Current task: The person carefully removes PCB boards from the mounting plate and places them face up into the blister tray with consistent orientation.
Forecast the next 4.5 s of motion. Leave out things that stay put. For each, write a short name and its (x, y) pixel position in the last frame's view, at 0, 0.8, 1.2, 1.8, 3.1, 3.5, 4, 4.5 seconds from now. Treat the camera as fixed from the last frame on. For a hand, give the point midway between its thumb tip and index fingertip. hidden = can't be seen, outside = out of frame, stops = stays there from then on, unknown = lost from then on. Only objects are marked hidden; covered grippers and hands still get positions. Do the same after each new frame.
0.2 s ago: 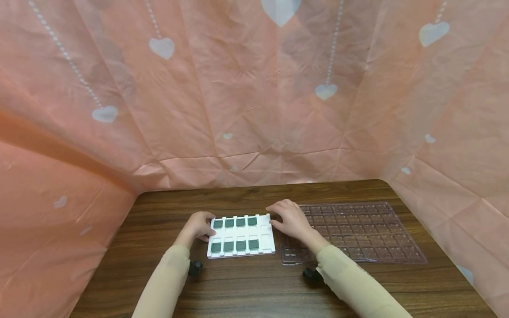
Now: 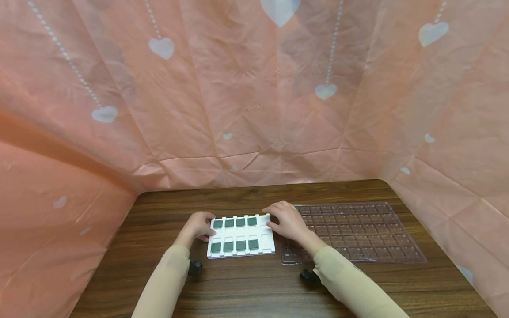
right hand: (269, 217) (258, 219) (255, 219) stops

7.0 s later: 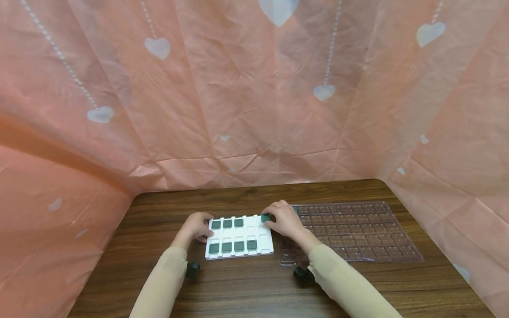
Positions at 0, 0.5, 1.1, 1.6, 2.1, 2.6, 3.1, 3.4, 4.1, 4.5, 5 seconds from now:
small green square PCB: (266, 218) (279, 212) (293, 207) (300, 205) (304, 206) (304, 208) stops
right hand: (268, 219) (282, 213) (297, 207) (304, 206) (308, 206) stops

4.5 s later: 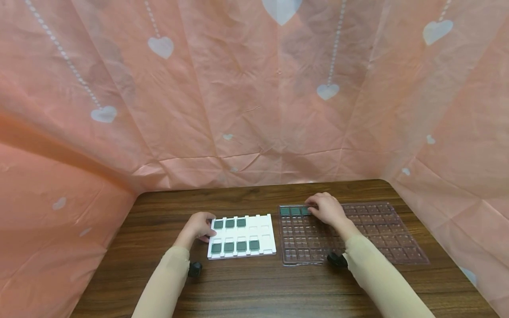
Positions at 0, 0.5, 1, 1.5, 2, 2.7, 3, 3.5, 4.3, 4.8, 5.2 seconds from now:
right hand: (312, 206) (313, 207) (310, 209) (303, 212) (293, 215) (277, 222) (270, 226) (260, 235) (256, 243) stops

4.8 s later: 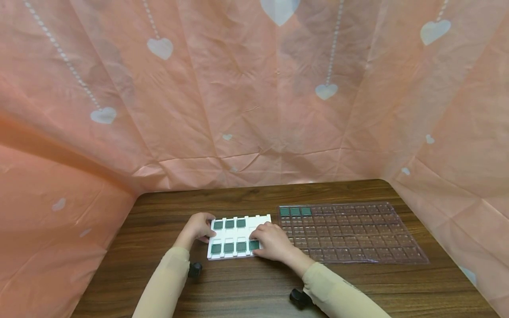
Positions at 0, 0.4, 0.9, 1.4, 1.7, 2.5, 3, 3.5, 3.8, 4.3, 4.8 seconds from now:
small green square PCB: (254, 246) (254, 245) (254, 245) (254, 245) (254, 244) (259, 234) (269, 226) (277, 219) (280, 216) (283, 214) (286, 215)
right hand: (256, 246) (257, 246) (257, 246) (257, 246) (257, 244) (261, 236) (271, 227) (279, 220) (282, 216) (286, 214) (289, 217)

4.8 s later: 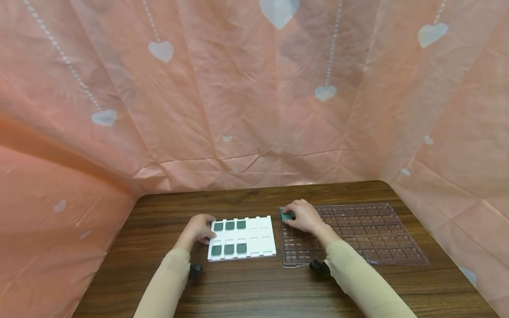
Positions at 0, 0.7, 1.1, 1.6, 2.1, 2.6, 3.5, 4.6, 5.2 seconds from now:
right hand: (289, 218) (289, 221) (289, 221) (289, 221) (290, 219) (294, 217) (285, 218) (264, 226) (254, 229)

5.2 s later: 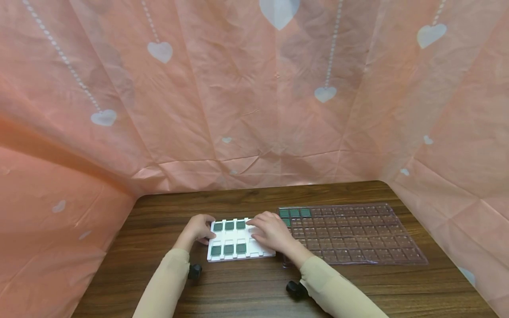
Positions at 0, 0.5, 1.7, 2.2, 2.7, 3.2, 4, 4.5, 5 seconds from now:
right hand: (254, 229) (249, 226) (244, 223) (243, 223) stops

